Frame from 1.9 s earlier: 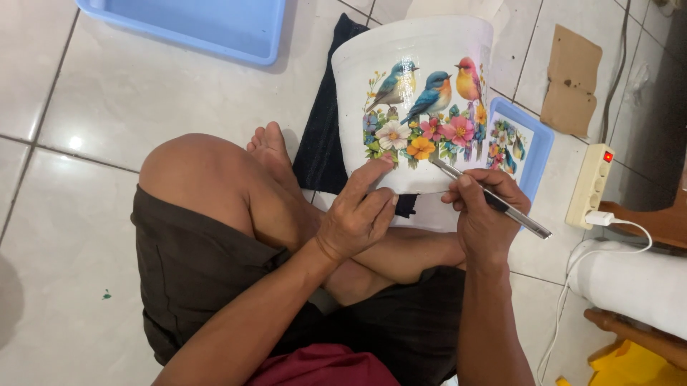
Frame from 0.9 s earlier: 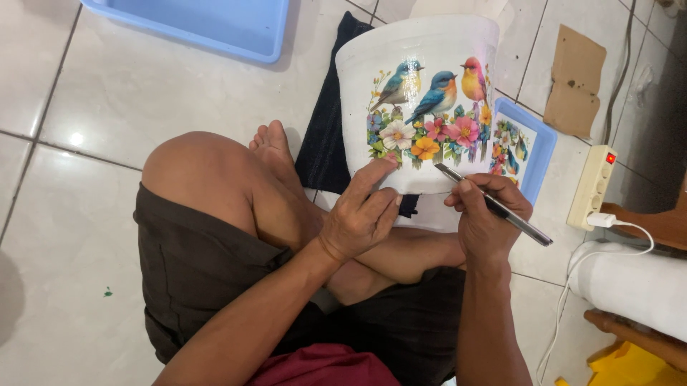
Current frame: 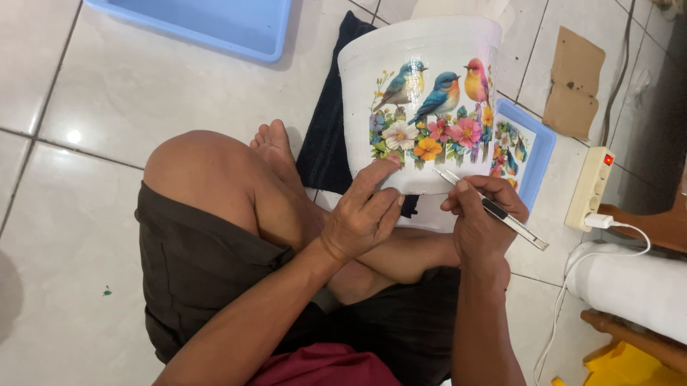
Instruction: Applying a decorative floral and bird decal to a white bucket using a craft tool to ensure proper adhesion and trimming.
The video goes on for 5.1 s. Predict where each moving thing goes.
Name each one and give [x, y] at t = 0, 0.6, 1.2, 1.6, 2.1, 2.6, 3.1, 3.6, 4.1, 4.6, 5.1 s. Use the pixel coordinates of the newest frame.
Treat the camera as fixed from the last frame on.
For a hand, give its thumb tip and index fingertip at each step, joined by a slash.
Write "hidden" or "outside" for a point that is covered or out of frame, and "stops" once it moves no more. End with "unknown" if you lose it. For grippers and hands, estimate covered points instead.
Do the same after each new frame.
silver and black craft knife: [492, 207] [492, 210] [492, 211] [492, 207] [508, 216] [510, 263] [503, 264] [491, 246] [481, 231] [474, 220] [495, 214]
left hand: [402, 192]/[397, 196] [401, 194]/[397, 197] [403, 194]/[398, 198] [403, 193]/[398, 198] [407, 196]/[402, 199] [434, 212]/[418, 215] [432, 209]/[417, 213] [384, 182]/[378, 183] [378, 174]/[375, 174] stops
right hand: [462, 184]/[470, 181] [466, 186]/[473, 183] [469, 187]/[477, 182] [466, 183]/[474, 178] [491, 188]/[500, 185] [502, 236]/[505, 236] [498, 238]/[501, 240] [506, 200]/[505, 179] [487, 199]/[488, 175] [482, 216]/[468, 191] [505, 202]/[497, 184]

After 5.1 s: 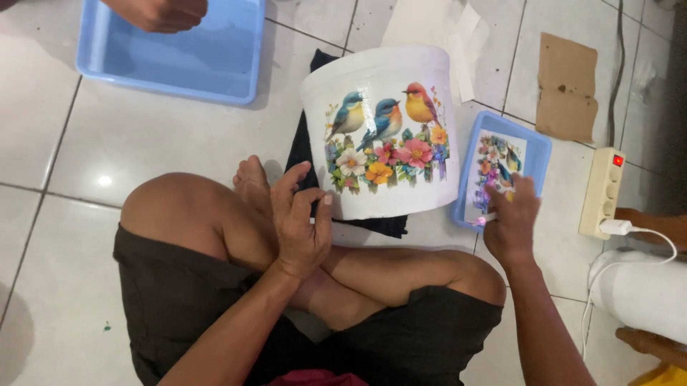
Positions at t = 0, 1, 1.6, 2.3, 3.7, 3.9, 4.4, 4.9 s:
white bucket with bird and flower decal: [380, 133] [379, 130] [377, 130] [382, 148] stops
silver and black craft knife: [488, 218] [399, 254] [396, 251] [488, 256] [466, 244] stops
left hand: [326, 194]/[326, 198] [321, 194]/[319, 200] [314, 190]/[316, 196] [350, 130]/[346, 143] [426, 36]/[430, 45] [417, 38]/[427, 39] [423, 32]/[417, 35] [451, 35]/outside
right hand: [498, 203]/[485, 187] [402, 210]/[388, 182] [396, 208]/[387, 179] [495, 238]/[500, 218] [471, 217]/[467, 206] stops

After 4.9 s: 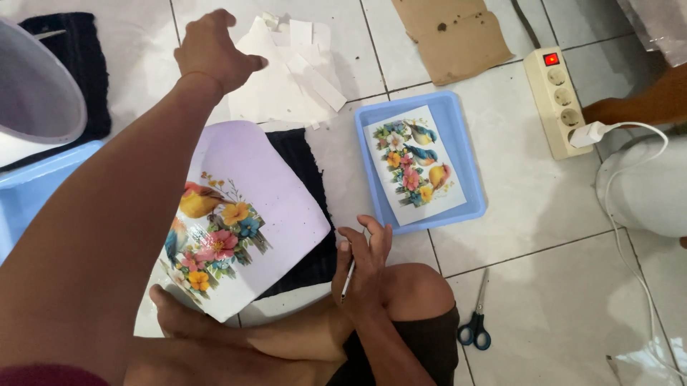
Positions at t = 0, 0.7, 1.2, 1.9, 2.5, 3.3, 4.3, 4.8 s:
white bucket with bird and flower decal: [236, 220] [236, 220] [219, 216] [209, 205] [205, 201] [210, 204] [206, 210] [202, 216]
silver and black craft knife: [351, 270] [383, 258] [293, 322] [243, 329] [236, 317] [240, 307] [219, 311] [224, 331]
left hand: [261, 62]/[230, 24] [88, 149]/[110, 133] [107, 210]/[136, 186] [99, 213]/[120, 175] [102, 212]/[113, 175] [96, 211]/[121, 187] [70, 213]/[117, 197] [60, 225]/[114, 201]
right hand: [343, 240]/[337, 230] [380, 242]/[385, 208] [278, 311]/[297, 270] [230, 296]/[224, 287] [228, 295]/[218, 289] [230, 289]/[223, 282] [216, 302]/[202, 297] [219, 324]/[223, 311]

